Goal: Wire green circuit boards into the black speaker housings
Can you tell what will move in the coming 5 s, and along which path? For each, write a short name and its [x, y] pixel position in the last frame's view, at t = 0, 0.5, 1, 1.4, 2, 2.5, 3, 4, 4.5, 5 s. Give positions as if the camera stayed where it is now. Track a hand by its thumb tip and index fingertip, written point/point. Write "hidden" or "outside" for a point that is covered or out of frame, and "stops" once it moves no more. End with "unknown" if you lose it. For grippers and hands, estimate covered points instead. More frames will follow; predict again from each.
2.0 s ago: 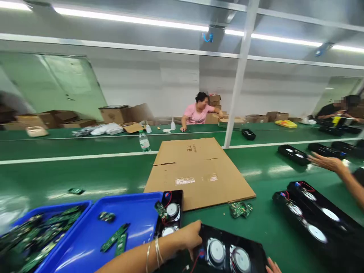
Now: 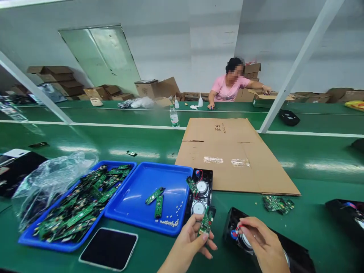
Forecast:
small green circuit board: [207, 221] [213, 229] [154, 239] [149, 232] [149, 231] [150, 231] [202, 231] [242, 224] [239, 225] [236, 227]
left hand: [210, 233]/[207, 224] [215, 237]/[217, 234] [163, 239]/[164, 237] [154, 232]/[157, 232] [157, 232]/[156, 228] [147, 225]/[159, 224] [208, 244]/[203, 221] [229, 232]/[236, 221] [227, 236]/[233, 222] [223, 237]/[232, 224]
right hand: [243, 229]/[239, 226] [225, 232]/[218, 231] [165, 236]/[170, 238] [157, 232]/[161, 234] [165, 218]/[164, 221] [206, 242]/[197, 236] [236, 234]/[234, 233] [249, 222]/[247, 225] [248, 225]/[245, 227] [245, 226]/[241, 228]

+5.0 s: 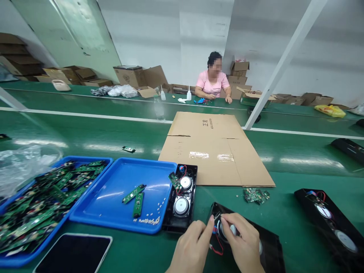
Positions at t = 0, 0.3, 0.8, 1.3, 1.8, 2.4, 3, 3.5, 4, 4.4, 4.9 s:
small green circuit board: [214, 222] [207, 221] [196, 220] [205, 226] [205, 226] [208, 230] [216, 257] [230, 226] [230, 226] [230, 227] [232, 229]
left hand: [202, 233]/[212, 219] [200, 229]/[212, 219] [195, 222]/[197, 209] [207, 235]/[210, 219] [213, 238]/[210, 220] [210, 242]/[215, 224] [222, 270]/[222, 257] [232, 228]/[229, 221] [230, 228]/[231, 222] [232, 229]/[233, 224] [233, 231]/[240, 231]
right hand: [224, 220]/[220, 223] [219, 221]/[211, 217] [211, 236]/[205, 243] [219, 222]/[215, 227] [219, 224]/[215, 228] [217, 227]/[212, 232] [257, 232]/[244, 228] [244, 224]/[238, 228] [243, 227]/[237, 230] [242, 230]/[238, 236] [243, 228]/[241, 239]

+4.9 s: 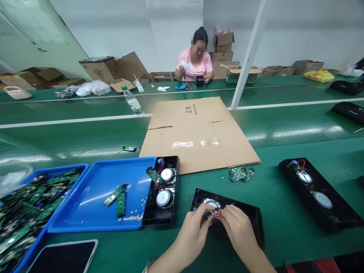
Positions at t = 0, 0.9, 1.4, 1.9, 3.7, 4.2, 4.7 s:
small green circuit board: [210, 214] [209, 206] [209, 208] [213, 208] hidden hidden hidden
black speaker housing: [163, 190] [163, 190] [163, 190] [163, 190] [163, 190] [159, 192] [182, 225]
small green circuit board: [154, 176] [154, 176] [154, 176] [154, 176] [154, 176] [154, 176] [168, 227]
narrow green circuit board: [129, 149] [129, 149] [129, 149] [129, 149] [136, 153] [123, 158] [109, 197]
left hand: [211, 216]/[218, 214] [209, 208]/[209, 200] [208, 212]/[212, 203] [208, 211]/[215, 205] [134, 152]/[134, 148] [116, 162]/[116, 162] [160, 239]/[162, 216]

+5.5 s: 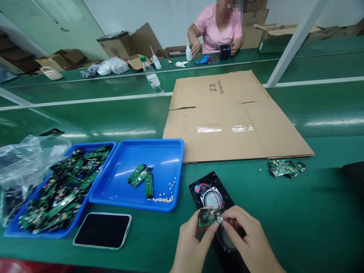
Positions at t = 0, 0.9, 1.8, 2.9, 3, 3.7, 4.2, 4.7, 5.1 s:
small green circuit board: [209, 218] [202, 219] [207, 217] [208, 219] [208, 219] [212, 219] [208, 214] stops
left hand: [220, 221]/[216, 211] [209, 217]/[209, 219] [215, 215]/[205, 214] [215, 218]/[213, 219] [216, 218]/[213, 220] [211, 221]/[217, 222] [214, 208]/[205, 207] [214, 210]/[206, 211] [215, 216]/[213, 224]
right hand: [225, 217]/[222, 223] [223, 217]/[214, 221] [225, 222]/[220, 229] [219, 222]/[216, 228] [220, 222]/[216, 228] [220, 226]/[216, 228] [227, 218]/[221, 220] [224, 219]/[221, 222] [223, 219]/[220, 227]

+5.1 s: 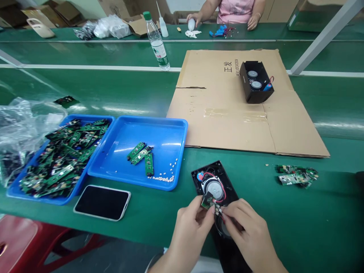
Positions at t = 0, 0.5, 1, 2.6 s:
right hand: [226, 211]/[221, 218] [224, 212]/[220, 218] [225, 213]/[220, 218] [227, 209]/[218, 201]

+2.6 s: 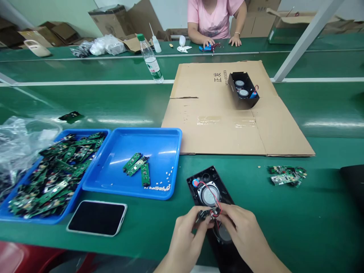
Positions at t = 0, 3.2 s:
small green circuit board: [207, 215] outside
black speaker housing: [243, 89] [236, 172]
left hand: [213, 213]/[214, 214] [200, 168]/[209, 170]

